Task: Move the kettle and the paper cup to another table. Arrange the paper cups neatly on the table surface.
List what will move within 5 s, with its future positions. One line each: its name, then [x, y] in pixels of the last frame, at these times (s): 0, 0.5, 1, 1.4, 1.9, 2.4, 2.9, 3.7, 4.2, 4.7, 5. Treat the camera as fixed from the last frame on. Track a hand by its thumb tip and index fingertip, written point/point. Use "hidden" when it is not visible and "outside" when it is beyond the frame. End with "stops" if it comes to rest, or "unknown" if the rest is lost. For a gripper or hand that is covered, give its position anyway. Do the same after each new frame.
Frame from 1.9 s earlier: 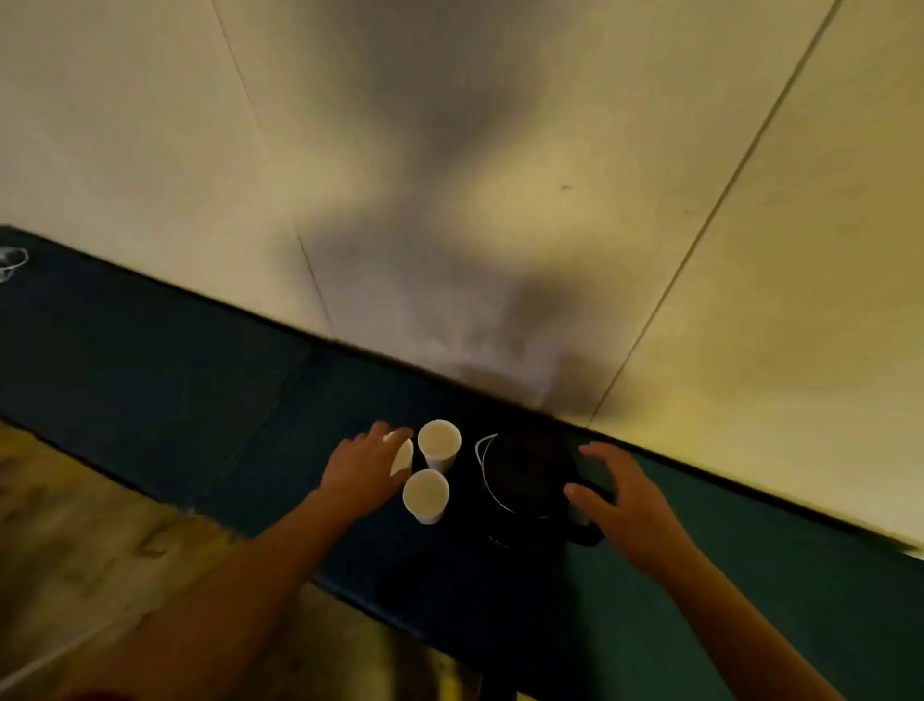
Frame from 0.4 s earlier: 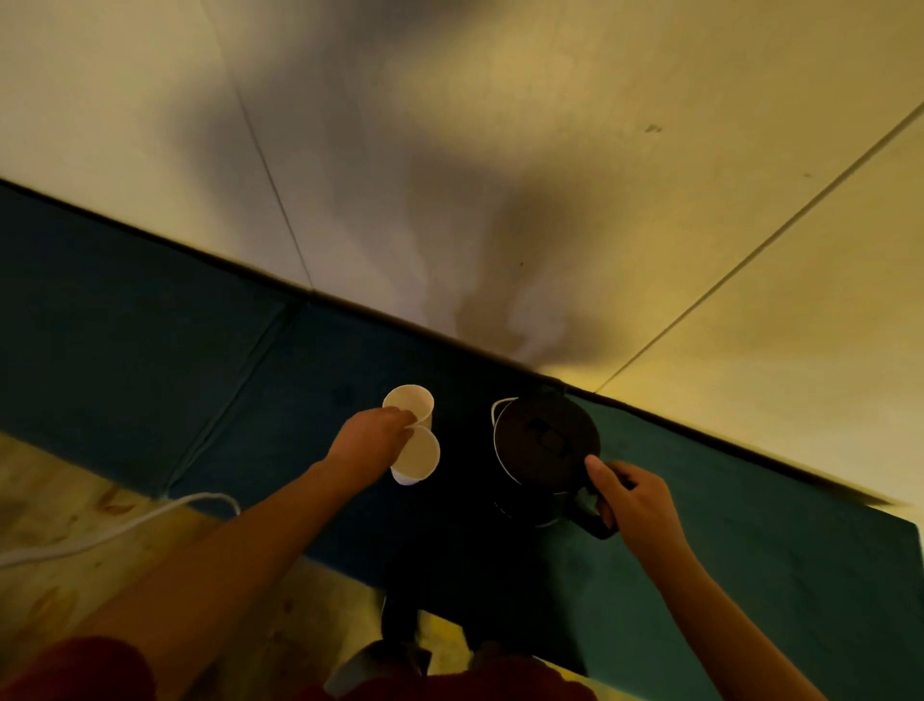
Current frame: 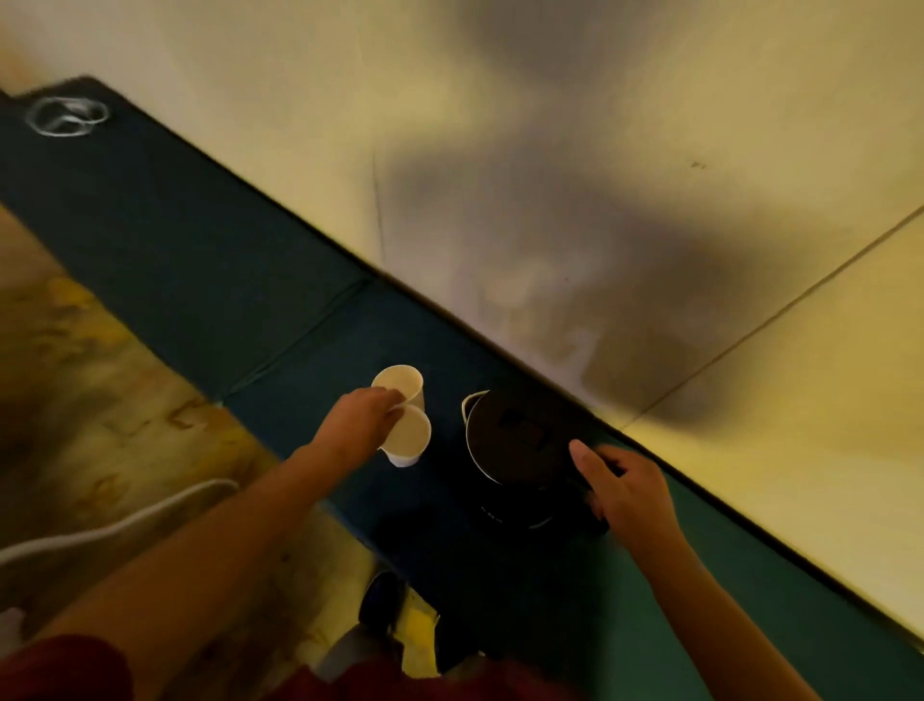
black electric kettle: [523, 451] [348, 555] outside outside hidden hidden hidden hidden hidden hidden hidden
white paper cup: [399, 384] [187, 543] outside outside hidden hidden hidden hidden hidden hidden hidden
white paper cup: [406, 435] [236, 604] outside outside hidden hidden hidden hidden hidden hidden hidden
left hand: [396, 410]/[400, 398] [211, 572]/[212, 553] outside outside unknown
right hand: [572, 444]/[598, 494] [403, 500]/[461, 521] outside outside unknown

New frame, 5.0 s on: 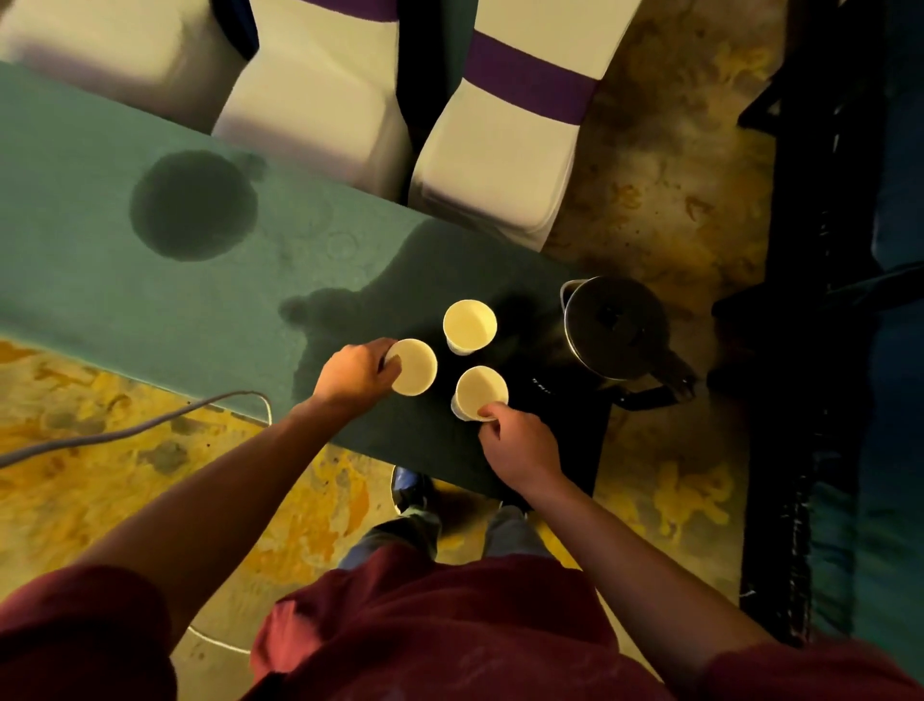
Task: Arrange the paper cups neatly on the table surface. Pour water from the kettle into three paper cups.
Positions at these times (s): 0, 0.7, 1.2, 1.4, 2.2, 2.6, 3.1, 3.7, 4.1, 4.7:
black electric kettle: [608, 341] [608, 341] [608, 341] [608, 341] [607, 344] [606, 347] [611, 406] [601, 433] [599, 444] [599, 447]
left hand: [396, 358]/[399, 348] [419, 318]/[412, 314] [451, 369]/[445, 373] [455, 385]/[443, 398] [458, 407]/[459, 429] [460, 404]/[464, 423] [464, 399]/[466, 422] [470, 394]/[470, 422] stops
right hand: [486, 420]/[482, 410] [526, 412]/[532, 369] [653, 316]/[677, 286] [636, 324]/[659, 294] [659, 358]/[641, 376] [656, 350]/[656, 386] [676, 383]/[675, 419] [636, 402]/[660, 446] [628, 411]/[656, 458] [628, 410]/[651, 457]

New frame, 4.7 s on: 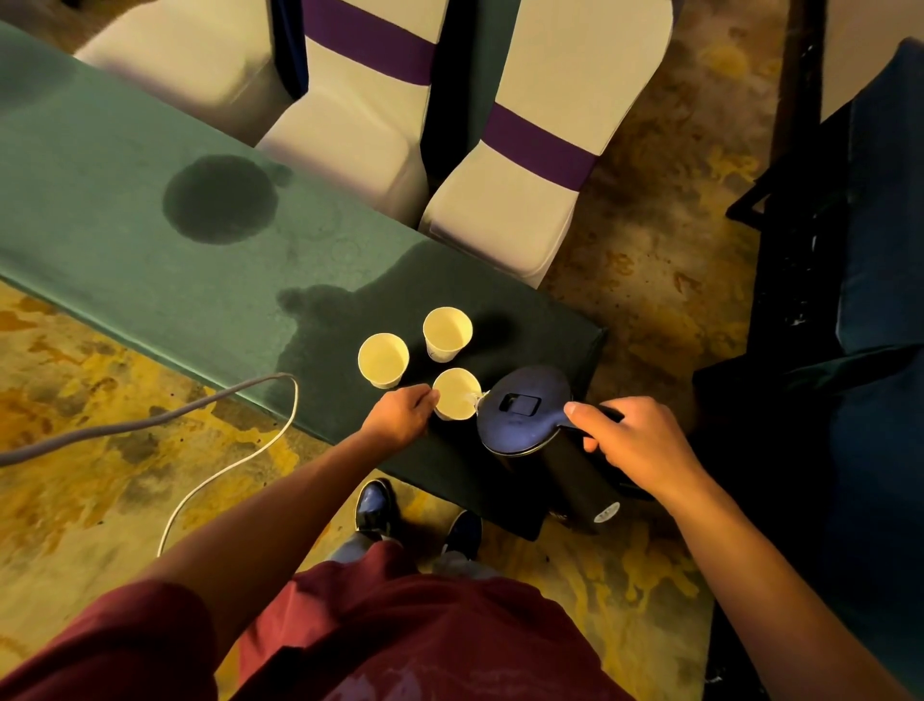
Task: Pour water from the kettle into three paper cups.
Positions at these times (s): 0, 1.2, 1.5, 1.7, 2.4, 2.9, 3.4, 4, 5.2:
black electric kettle: [543, 435] [543, 425] [580, 411] [587, 384] [538, 343] [524, 338] [523, 344] [525, 347] [549, 372]
left hand: [438, 389]/[435, 412] [436, 387]/[432, 414] [414, 332]/[415, 348] [407, 297]/[403, 303] [436, 307]/[437, 313] [436, 312]/[438, 317] [441, 314]/[442, 316] [441, 316]/[442, 316] [366, 312]/[359, 300]
right hand: [571, 402]/[588, 448] [598, 413]/[592, 434] [631, 391]/[630, 422] [650, 367]/[630, 381] [578, 329]/[582, 360] [553, 314]/[564, 351] [548, 314]/[562, 354] [548, 317]/[559, 355] [615, 358]/[610, 389]

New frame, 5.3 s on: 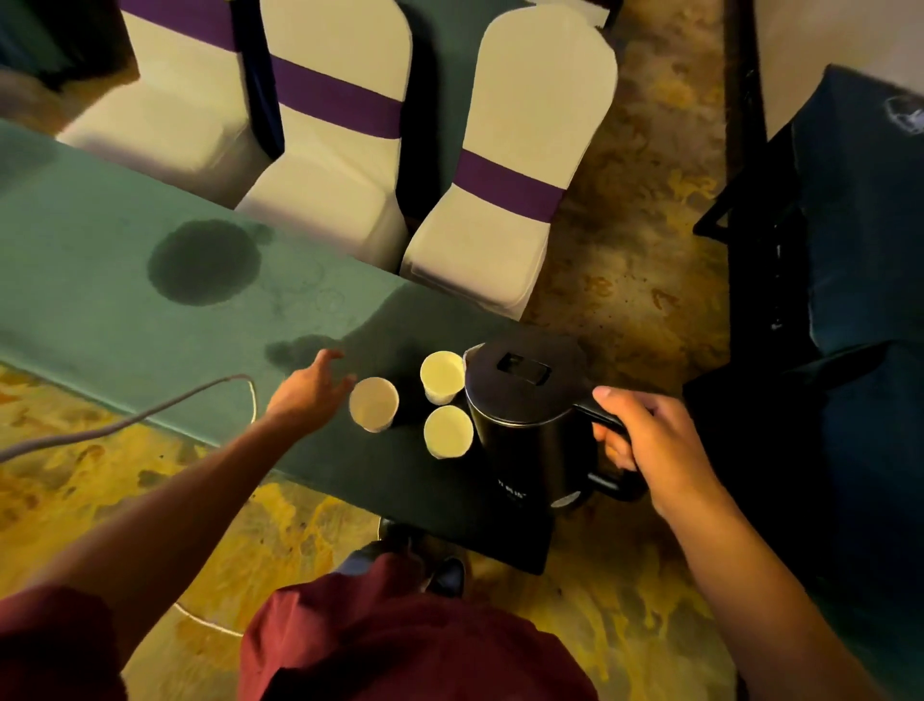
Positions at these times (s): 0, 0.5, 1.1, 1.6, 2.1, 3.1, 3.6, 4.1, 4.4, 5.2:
black electric kettle: [531, 412] [461, 440] [424, 460] [397, 467] [397, 475] [402, 477] [399, 472] [403, 468] [389, 462] [558, 426]
left hand: [354, 374]/[339, 357] [349, 388]/[352, 369] [355, 391]/[369, 384] [348, 393]/[366, 389] [353, 392]/[367, 387] [355, 391]/[366, 388] [354, 390]/[366, 390] [351, 388]/[365, 387] [347, 384]/[359, 384] [362, 381]/[361, 392]
right hand: [594, 387]/[595, 423] [524, 401]/[527, 456] [472, 432]/[466, 484] [430, 429]/[426, 478] [422, 429]/[418, 484] [424, 425]/[422, 482] [425, 422]/[421, 477] [439, 443]/[433, 493] [439, 458]/[430, 504] [639, 427]/[620, 471]

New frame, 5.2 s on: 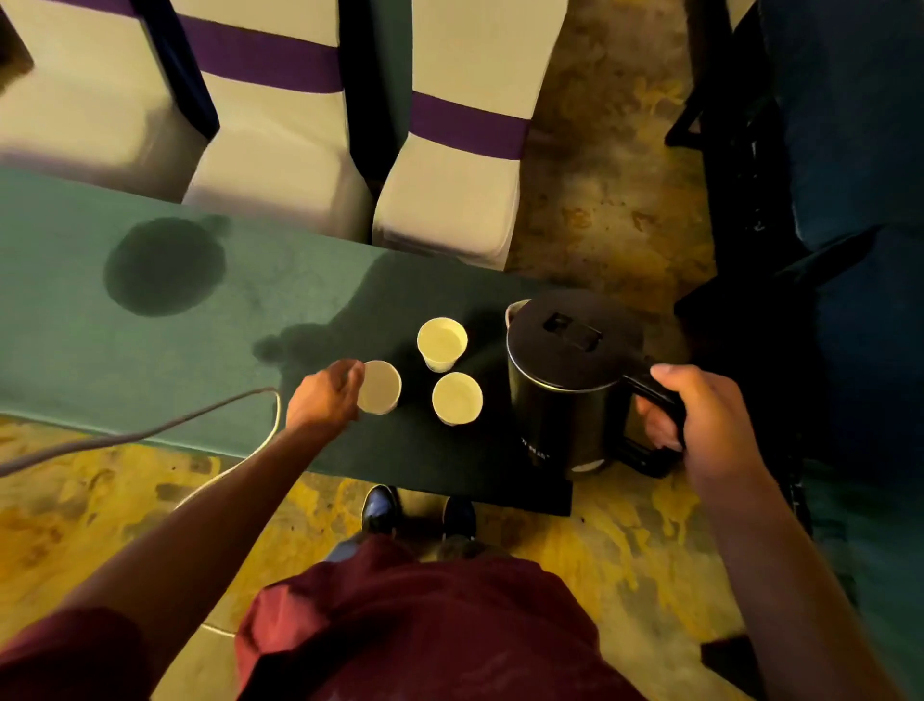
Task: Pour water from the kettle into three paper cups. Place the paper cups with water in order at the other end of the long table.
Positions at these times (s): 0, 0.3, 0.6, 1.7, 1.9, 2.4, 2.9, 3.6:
black electric kettle: [570, 376] [561, 335] [539, 330] [574, 347] stops
left hand: [360, 363]/[361, 374] [365, 370]/[365, 373] [365, 372]/[363, 376] [353, 371]/[358, 375] [340, 373]/[355, 386] [327, 392]/[344, 397] [341, 411]/[360, 390] [343, 395]/[365, 388]
right hand: [654, 364]/[640, 411] [626, 339]/[607, 372] [598, 329]/[584, 357] [613, 297]/[618, 279] [503, 306]/[490, 283] [374, 369]/[386, 350] [379, 370]/[386, 353] [390, 364]/[377, 360]

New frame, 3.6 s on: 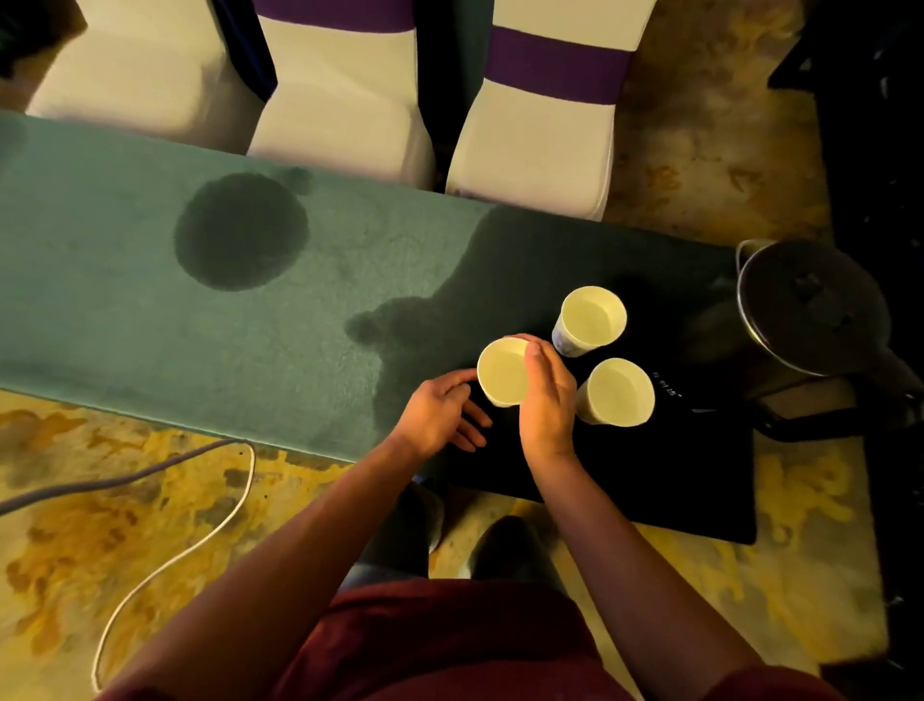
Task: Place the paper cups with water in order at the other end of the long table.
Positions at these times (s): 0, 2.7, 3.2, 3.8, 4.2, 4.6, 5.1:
white paper cup: [507, 371] [355, 198] [362, 206] [374, 219] stops
left hand: [461, 385]/[483, 376] [355, 196]/[368, 187] [304, 205]/[337, 214] [287, 194]/[320, 196] [268, 167]/[304, 166] [394, 301]/[444, 315] [507, 360]/[545, 378]
right hand: [531, 348]/[510, 342] [375, 150]/[352, 156] [389, 177]/[372, 182] [404, 181]/[408, 181] [508, 196]/[508, 173] [662, 344]/[644, 314] [668, 385]/[658, 364]

